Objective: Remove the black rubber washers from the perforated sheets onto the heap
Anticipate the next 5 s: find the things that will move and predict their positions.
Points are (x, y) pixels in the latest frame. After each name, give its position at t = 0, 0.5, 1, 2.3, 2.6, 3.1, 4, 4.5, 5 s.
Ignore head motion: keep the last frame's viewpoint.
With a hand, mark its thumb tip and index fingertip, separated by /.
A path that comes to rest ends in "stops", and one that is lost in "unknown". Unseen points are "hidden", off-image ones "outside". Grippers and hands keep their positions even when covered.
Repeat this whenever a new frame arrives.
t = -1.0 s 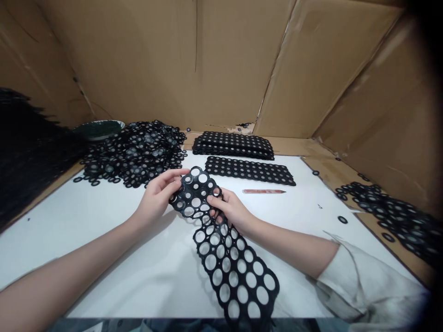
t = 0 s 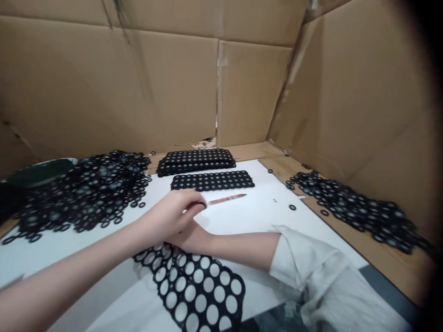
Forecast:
left hand: (206, 206)/(209, 212) (196, 181)/(199, 184) (168, 226)/(177, 218) (156, 226)/(164, 218) (165, 226)/(171, 227) (146, 218)/(153, 219) (149, 223)/(158, 213) (145, 213)/(153, 221) (150, 224)/(157, 217)
right hand: (163, 231)/(163, 224) (167, 221)/(160, 230) (166, 226)/(166, 235) (168, 220)/(169, 229) (169, 221)/(171, 228) (165, 229)/(169, 233) (170, 222)/(174, 228) (172, 223)/(176, 231) (174, 220)/(170, 219)

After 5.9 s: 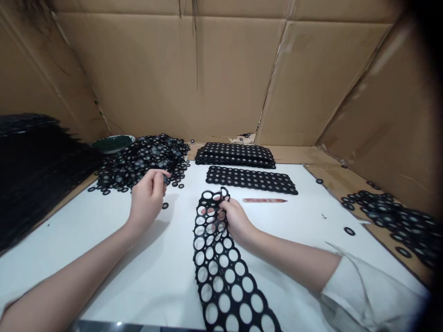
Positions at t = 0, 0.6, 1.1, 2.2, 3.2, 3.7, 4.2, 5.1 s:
black rubber sheet with large holes: (223, 267) (221, 267) (217, 268) (206, 245) (210, 242) (207, 230) (204, 237) outside
left hand: (168, 180)/(175, 180) (201, 206)/(203, 205) (191, 199)/(196, 195) (157, 177)/(153, 172) (189, 190)/(199, 176) unknown
right hand: (217, 205)/(212, 201) (213, 201)/(213, 205) (209, 201)/(207, 209) (206, 203)/(211, 214) (201, 196)/(202, 209) (212, 270)/(232, 220) (255, 244)/(262, 236) (58, 90)/(47, 95)

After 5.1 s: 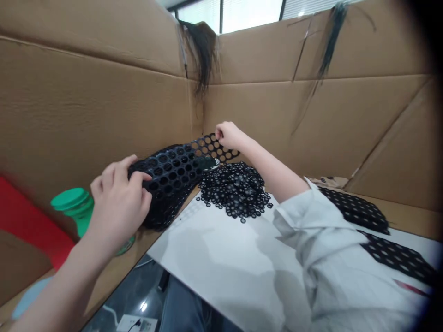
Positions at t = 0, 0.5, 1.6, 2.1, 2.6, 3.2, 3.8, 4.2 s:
black rubber sheet with large holes: (181, 164) (161, 157) (188, 152) stops
left hand: (144, 189)/(149, 181) (149, 178)/(144, 170) unknown
right hand: (223, 138)/(218, 141) (194, 141)/(194, 137) (262, 170)/(263, 167) unknown

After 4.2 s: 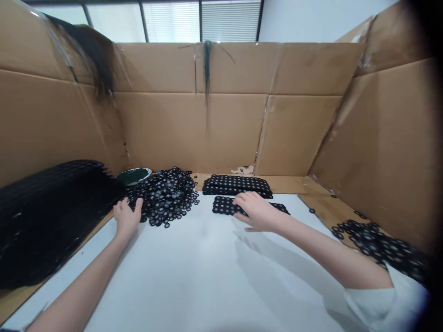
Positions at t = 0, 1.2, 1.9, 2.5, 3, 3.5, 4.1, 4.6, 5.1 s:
black rubber sheet filled with washers: (249, 207) (253, 201) (245, 237) (230, 227) (232, 224) (232, 221) (232, 224) stops
red pen-shaped tool: (255, 230) (277, 223) (298, 216) hidden hidden hidden hidden hidden hidden
left hand: (146, 201)/(135, 194) (223, 201)/(219, 197) (211, 243)/(216, 243) (197, 221)/(195, 221) (196, 220)/(193, 221) (195, 218)/(194, 219) (194, 218)/(196, 215) stops
right hand: (236, 211)/(236, 206) (267, 223)/(262, 223) (279, 215)/(275, 215) (273, 225)/(275, 228) (276, 221)/(273, 220) (279, 220)/(274, 217) stops

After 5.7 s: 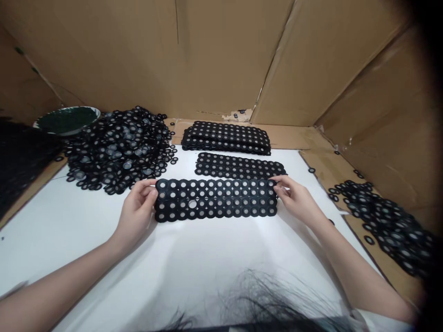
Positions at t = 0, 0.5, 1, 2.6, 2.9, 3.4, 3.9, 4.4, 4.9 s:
black rubber sheet filled with washers: (216, 198) (212, 199) (211, 199) (212, 203) (218, 205) (218, 204) (216, 204) (215, 207) (208, 212)
red pen-shaped tool: hidden hidden hidden hidden hidden hidden (277, 197) (278, 205) (264, 210)
left hand: (159, 191)/(160, 183) (157, 190)/(158, 182) (155, 189)/(155, 181) (155, 189)/(159, 182) (169, 192)/(171, 180) (241, 199)/(243, 186) (242, 198)/(236, 196) stops
right hand: (276, 187)/(270, 181) (275, 189)/(267, 182) (274, 189)/(267, 182) (274, 192)/(266, 185) (274, 193)/(264, 186) (279, 187)/(268, 181) (296, 182)/(273, 193) (266, 198)/(265, 202) (253, 201)/(253, 204)

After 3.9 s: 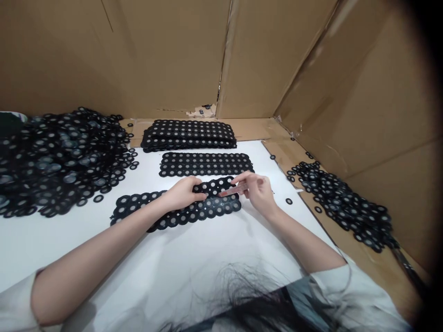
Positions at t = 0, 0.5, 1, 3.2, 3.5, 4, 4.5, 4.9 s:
black rubber sheet filled with washers: (181, 207) (180, 210) (171, 216) (181, 224) (178, 223) stops
red pen-shaped tool: (235, 189) (238, 196) (226, 204) (264, 170) (158, 207) (152, 209) (148, 220) (151, 208)
left hand: (208, 195)/(203, 194) (206, 194)/(198, 195) (205, 195)/(201, 196) (106, 239)/(121, 229) (113, 230)/(120, 226) (115, 222)/(114, 223) (115, 224)/(116, 228) (117, 232)/(115, 229)
right hand: (248, 172)/(233, 186) (227, 192)/(227, 196) (216, 196)/(216, 200) (255, 161)/(248, 160) (119, 204)/(126, 221) (134, 209)/(133, 207) (126, 217)/(127, 215) (131, 210)/(135, 210)

